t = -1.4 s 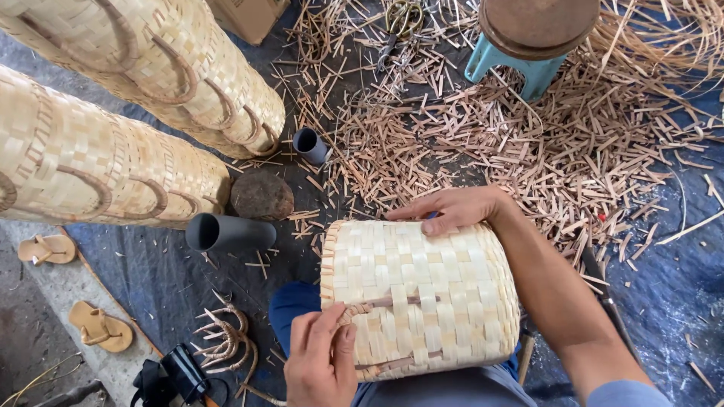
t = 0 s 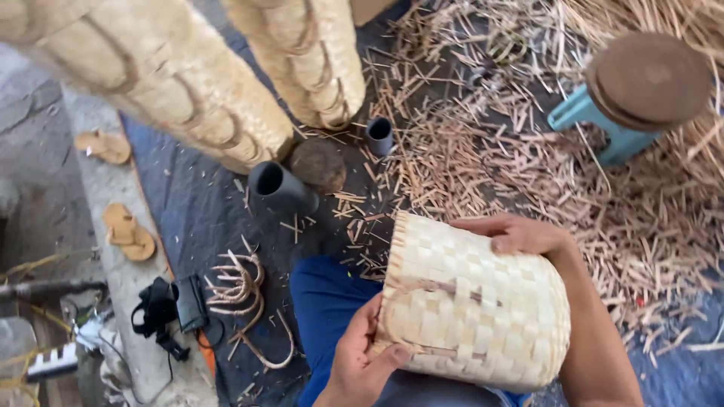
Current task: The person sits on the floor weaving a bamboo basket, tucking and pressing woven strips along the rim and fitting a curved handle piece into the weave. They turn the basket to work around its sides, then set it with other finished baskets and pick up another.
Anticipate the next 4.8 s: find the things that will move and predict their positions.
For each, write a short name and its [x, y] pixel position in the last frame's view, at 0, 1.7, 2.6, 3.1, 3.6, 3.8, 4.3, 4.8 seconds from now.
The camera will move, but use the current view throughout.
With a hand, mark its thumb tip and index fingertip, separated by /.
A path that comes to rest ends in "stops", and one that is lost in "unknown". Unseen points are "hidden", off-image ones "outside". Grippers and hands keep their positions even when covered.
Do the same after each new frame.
woven bamboo basket: [473, 303] hidden hidden [381, 276] [367, 279] [368, 285] [381, 275] [440, 324]
curved rattan handle piece: hidden [646, 342] [597, 341] [548, 284] [488, 244] [473, 248] [475, 254] [465, 223]
right hand: [495, 251]/[453, 230] [531, 240]/[527, 223] [589, 346]/[597, 351] [544, 246]/[528, 251] [486, 241]/[472, 241] [476, 248]/[462, 249] [484, 251]/[467, 254] [454, 219]/[443, 208]

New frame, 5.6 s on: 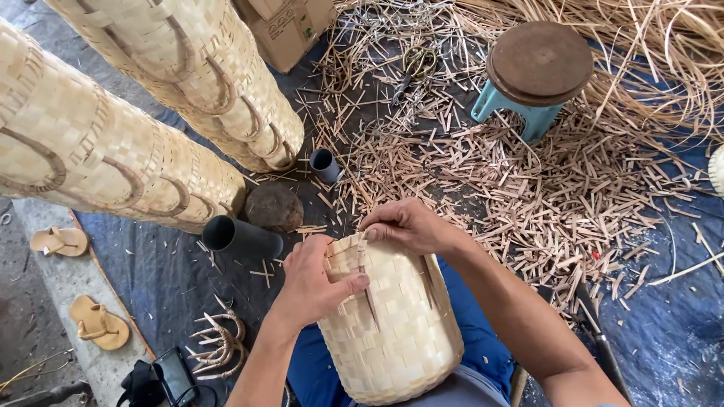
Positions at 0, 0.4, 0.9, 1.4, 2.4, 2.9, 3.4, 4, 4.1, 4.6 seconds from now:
woven bamboo basket: [390, 319] [391, 319] [385, 310] [386, 302] stops
curved rattan handle piece: [385, 231] [384, 230] [385, 213] [388, 207] [389, 200] [390, 205] [396, 195] [394, 199] stops
left hand: [365, 282]/[336, 246] [366, 281]/[336, 242] [380, 327]/[362, 303] [389, 313]/[365, 294] [389, 313]/[363, 296] [369, 299]/[361, 294] [376, 304]/[363, 292] [390, 308]/[372, 292] [391, 308]/[373, 291] [393, 310]/[368, 294]
right hand: [368, 234]/[361, 229] [367, 233]/[361, 230] [377, 215]/[366, 218] [379, 208]/[370, 213] [380, 203]/[372, 203] [384, 207]/[374, 209] [396, 188]/[389, 197] [386, 202]/[384, 199] [386, 202]/[385, 200] [387, 202]/[386, 205]

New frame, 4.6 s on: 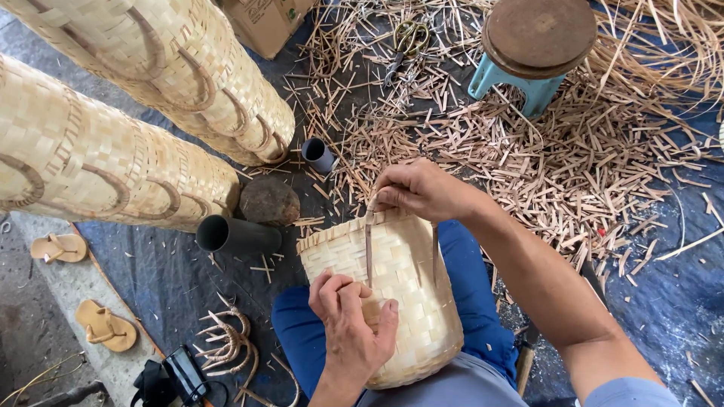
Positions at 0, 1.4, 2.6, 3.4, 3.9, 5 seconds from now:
woven bamboo basket: [387, 296] [386, 296] [383, 291] [385, 290] [381, 289] [370, 264]
curved rattan handle piece: [388, 193] [395, 195] [394, 193] [387, 202] [386, 195] [432, 210]
left hand: [393, 306]/[365, 292] [366, 304]/[357, 292] [382, 303]/[366, 285] [393, 297]/[370, 284] [391, 300]/[368, 287] [338, 250]/[326, 240]
right hand: [378, 195]/[377, 198] [391, 192]/[386, 196] [374, 198]/[376, 206] [362, 206]/[385, 202] [358, 205]/[375, 209] [435, 235]/[446, 236]

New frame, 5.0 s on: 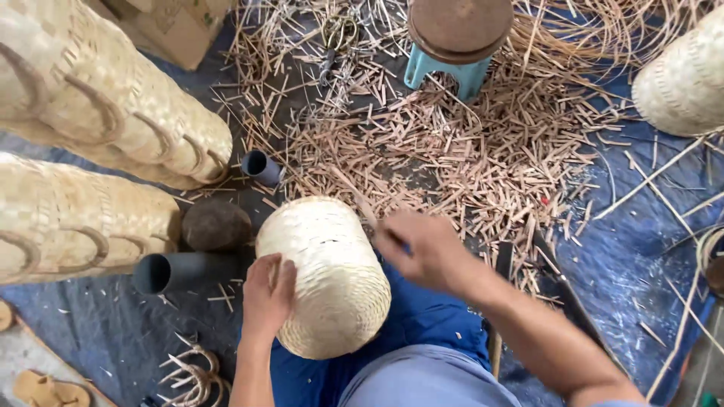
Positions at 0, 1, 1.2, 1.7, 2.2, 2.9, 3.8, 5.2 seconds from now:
woven bamboo basket: [324, 276] [291, 208] [291, 208] [291, 208] [291, 208] [291, 208] [293, 227] [353, 246]
curved rattan handle piece: [371, 215] [357, 323] [363, 347] [366, 366] [367, 369] [340, 294] [416, 213] [355, 139]
broad-bladed knife with wooden handle: [500, 294] [495, 311] [495, 313] [376, 306] [364, 305] [454, 284] stops
left hand: [289, 266]/[277, 257] [326, 291]/[330, 276] [342, 300]/[346, 280] [360, 312]/[367, 300] [358, 322]/[362, 313] [333, 294]/[335, 297] [278, 221]/[250, 205] [352, 281]/[342, 254]
right hand: [377, 240]/[388, 240] [493, 292]/[510, 290] [495, 292]/[505, 297] [382, 327]/[374, 285] [370, 324]/[362, 290] [467, 265]/[463, 267] [395, 226]/[380, 220] [356, 149]/[352, 157]

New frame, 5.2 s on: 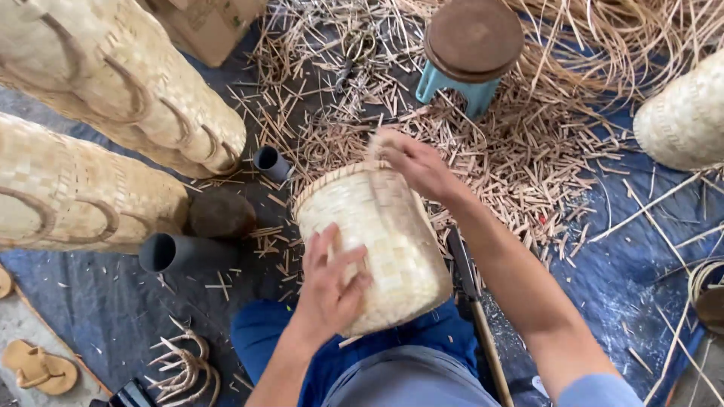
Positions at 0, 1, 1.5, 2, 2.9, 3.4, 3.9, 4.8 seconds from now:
woven bamboo basket: [373, 249] [367, 304] [358, 285] [357, 298] [365, 312] [359, 306] [364, 302] [353, 303]
curved rattan handle piece: [385, 147] [356, 200] [334, 203] [334, 215] [345, 226] [354, 208] [361, 202] [348, 228]
left hand: [369, 282]/[362, 254] [329, 232]/[329, 229] [309, 216]/[312, 205] [322, 240]/[310, 221] [336, 268]/[311, 232] [360, 321]/[338, 299] [373, 309]/[346, 295] [370, 313]/[340, 300]
right hand: [385, 156]/[380, 164] [372, 205]/[349, 180] [339, 199]/[333, 196] [344, 212]/[336, 205] [339, 229]/[331, 222] [349, 208]/[340, 210] [360, 199]/[347, 199] [344, 235]/[330, 228]

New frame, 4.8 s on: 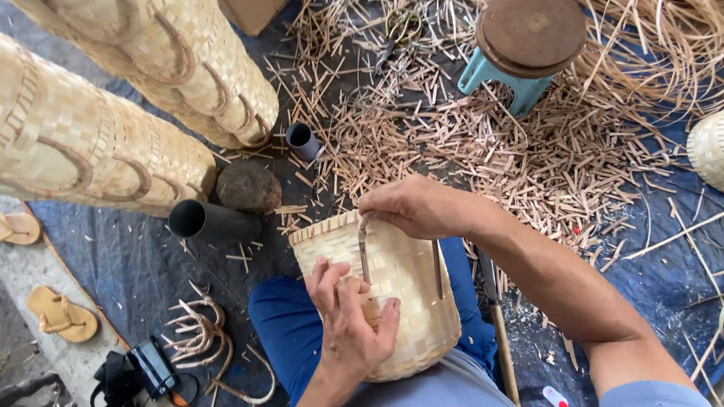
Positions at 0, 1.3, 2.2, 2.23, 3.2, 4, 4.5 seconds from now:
woven bamboo basket: [382, 294] [380, 290] [402, 312] [401, 311] [390, 289] [392, 290] [430, 260]
curved rattan handle piece: [379, 213] [379, 231] [379, 231] [379, 230] [358, 221] [352, 225] [362, 233]
left hand: [395, 304]/[365, 288] [401, 316]/[368, 305] [352, 246]/[346, 220] [349, 243]/[344, 221] [330, 223]/[329, 220] [324, 229]/[324, 225] [338, 260]/[335, 249]
right hand: [375, 220]/[360, 211] [358, 240]/[365, 232] [407, 277]/[380, 214] [405, 276]/[379, 216] [399, 269]/[372, 214] [403, 287]/[379, 211] [439, 250]/[406, 179]

